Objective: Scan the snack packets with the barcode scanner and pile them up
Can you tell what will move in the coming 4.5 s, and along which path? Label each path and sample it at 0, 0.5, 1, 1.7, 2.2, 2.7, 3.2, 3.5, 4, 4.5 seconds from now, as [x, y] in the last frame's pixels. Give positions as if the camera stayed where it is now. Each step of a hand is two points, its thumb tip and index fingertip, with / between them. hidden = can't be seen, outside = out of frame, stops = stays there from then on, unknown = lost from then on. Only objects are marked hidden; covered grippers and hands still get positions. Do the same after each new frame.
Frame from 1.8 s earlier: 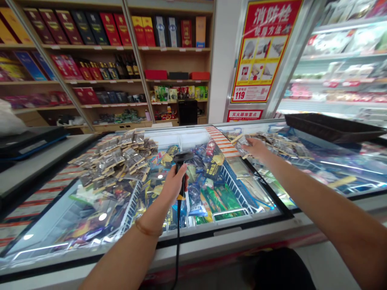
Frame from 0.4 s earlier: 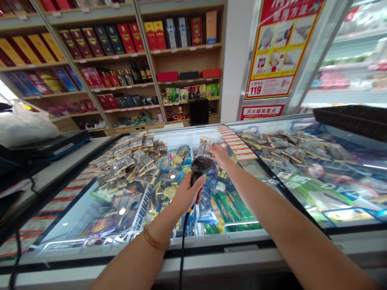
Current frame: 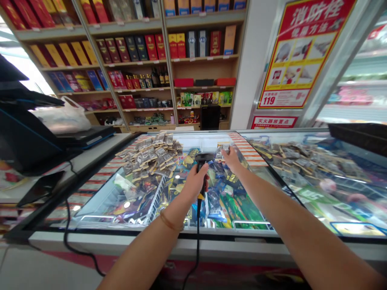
black and yellow barcode scanner: [203, 165] [137, 170] [143, 168] [221, 160] [216, 166] [209, 165] [210, 164] [214, 165] [229, 170] [230, 172]
clear snack packet with tan edges: [223, 151] [173, 136] [164, 141] hidden hidden hidden hidden hidden hidden hidden
clear snack packet with tan edges: hidden hidden hidden hidden [273, 150] [238, 155] [238, 149] [234, 155] [236, 152] [237, 152]
left hand: [211, 162]/[205, 170] [142, 165]/[144, 173] [147, 164]/[148, 173] [229, 156]/[222, 165] [224, 163]/[217, 171] [217, 159]/[212, 167] [218, 160]/[212, 167] [223, 162]/[216, 169] [238, 175]/[229, 180] [238, 176]/[230, 181]
right hand: [221, 151]/[222, 148] [174, 136]/[180, 133] [161, 139]/[164, 136] unknown

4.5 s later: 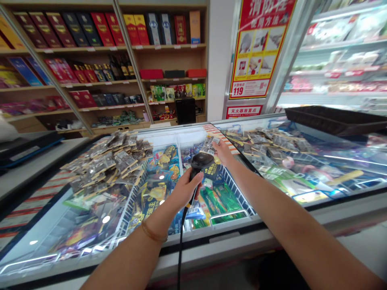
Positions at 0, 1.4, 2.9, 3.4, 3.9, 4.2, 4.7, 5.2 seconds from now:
black and yellow barcode scanner: [199, 168] [57, 190] [170, 162] [169, 163] [178, 164] [181, 165] [182, 166] [158, 162]
clear snack packet with tan edges: [209, 145] [127, 149] hidden hidden hidden hidden hidden hidden
clear snack packet with tan edges: hidden hidden [188, 154] [183, 154] [190, 142] stops
left hand: [206, 172]/[200, 178] [62, 182]/[72, 191] [176, 159]/[174, 167] [175, 159]/[174, 167] [185, 164]/[181, 172] [188, 166]/[183, 173] [189, 168]/[185, 173] [161, 155]/[162, 166]
right hand: [211, 141]/[211, 141] [126, 160]/[130, 152] [192, 155]/[197, 157] [176, 158]/[185, 156] [187, 142]/[188, 142] [190, 139]/[190, 139] [190, 140]/[190, 139] [190, 145]/[191, 143]

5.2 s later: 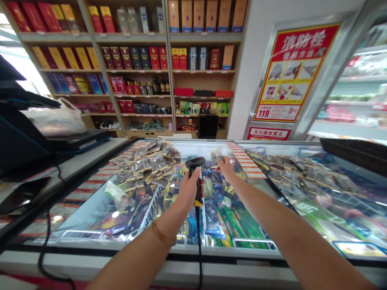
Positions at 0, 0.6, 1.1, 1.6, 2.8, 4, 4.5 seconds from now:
black and yellow barcode scanner: [195, 171] [125, 180] [155, 173] [209, 173] [203, 175] [215, 180] [205, 174]
clear snack packet with tan edges: [216, 158] [157, 150] hidden hidden hidden hidden hidden
clear snack packet with tan edges: hidden hidden hidden [280, 172] [216, 164] [219, 158] [225, 157]
left hand: [201, 165]/[197, 175] [130, 173]/[132, 182] [160, 165]/[161, 175] [217, 172]/[212, 182] [211, 174]/[206, 181] [222, 185]/[215, 189] [213, 174]/[207, 181]
right hand: [217, 159]/[218, 157] [156, 152]/[163, 148] [192, 156]/[192, 150] [275, 171]/[282, 169] [214, 166]/[218, 163] [219, 158]/[219, 155] [226, 157]/[227, 155]

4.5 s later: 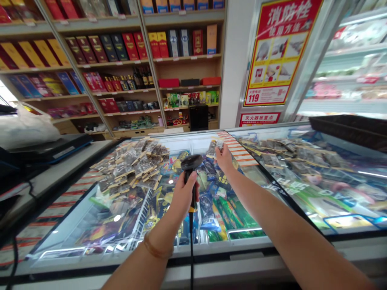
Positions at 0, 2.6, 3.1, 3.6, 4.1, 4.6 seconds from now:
black and yellow barcode scanner: [191, 171] [205, 175] [207, 176] [208, 175] [157, 171] [86, 187]
clear snack packet with tan edges: hidden [213, 151] [213, 151] [212, 152] [203, 148] [141, 143]
left hand: [198, 170]/[195, 177] [212, 179]/[206, 184] [214, 181]/[208, 187] [215, 180]/[208, 185] [164, 167]/[164, 176] [94, 178]/[98, 188]
right hand: [216, 149]/[217, 146] [212, 151]/[213, 153] unknown

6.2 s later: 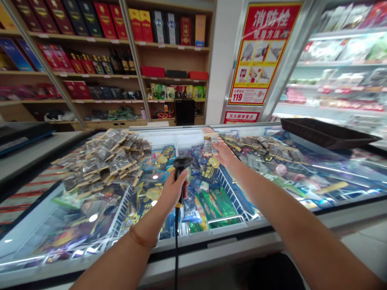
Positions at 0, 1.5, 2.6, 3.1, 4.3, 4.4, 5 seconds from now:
black and yellow barcode scanner: [181, 171] [190, 169] [60, 198] [117, 176] [192, 173] [193, 173] [186, 172]
clear snack packet with tan edges: [210, 146] [197, 147] [144, 157] hidden hidden hidden hidden
left hand: [189, 169]/[184, 176] [198, 174]/[191, 179] [71, 191]/[77, 200] [126, 173]/[126, 181] [199, 174]/[193, 185] [199, 175]/[193, 184] [194, 173]/[188, 179]
right hand: [209, 143]/[209, 143] [198, 145]/[198, 146] [145, 160]/[150, 155] [159, 158]/[159, 158] [241, 145]/[244, 140] [243, 149]/[243, 142] [251, 146]/[243, 140]

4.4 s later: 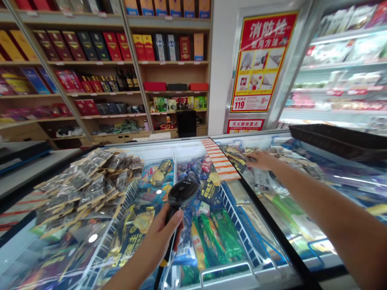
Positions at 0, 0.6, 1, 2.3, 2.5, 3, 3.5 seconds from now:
black and yellow barcode scanner: [180, 205] [169, 205] [156, 198] [170, 201] [171, 201] [170, 200] [121, 205]
clear snack packet with tan edges: hidden [250, 160] [183, 181] [185, 163] [184, 164] [186, 164] [182, 164]
left hand: [185, 210]/[181, 219] [177, 210]/[174, 212] [164, 198]/[163, 203] [178, 209]/[174, 211] [177, 209]/[174, 211] [177, 208]/[173, 210] [125, 207]/[131, 212]
right hand: [247, 163]/[247, 155] [255, 163]/[246, 155] [183, 189]/[177, 177] [184, 163]/[186, 161] [184, 164]/[186, 161] [184, 165]/[186, 163] [180, 166]/[184, 163]

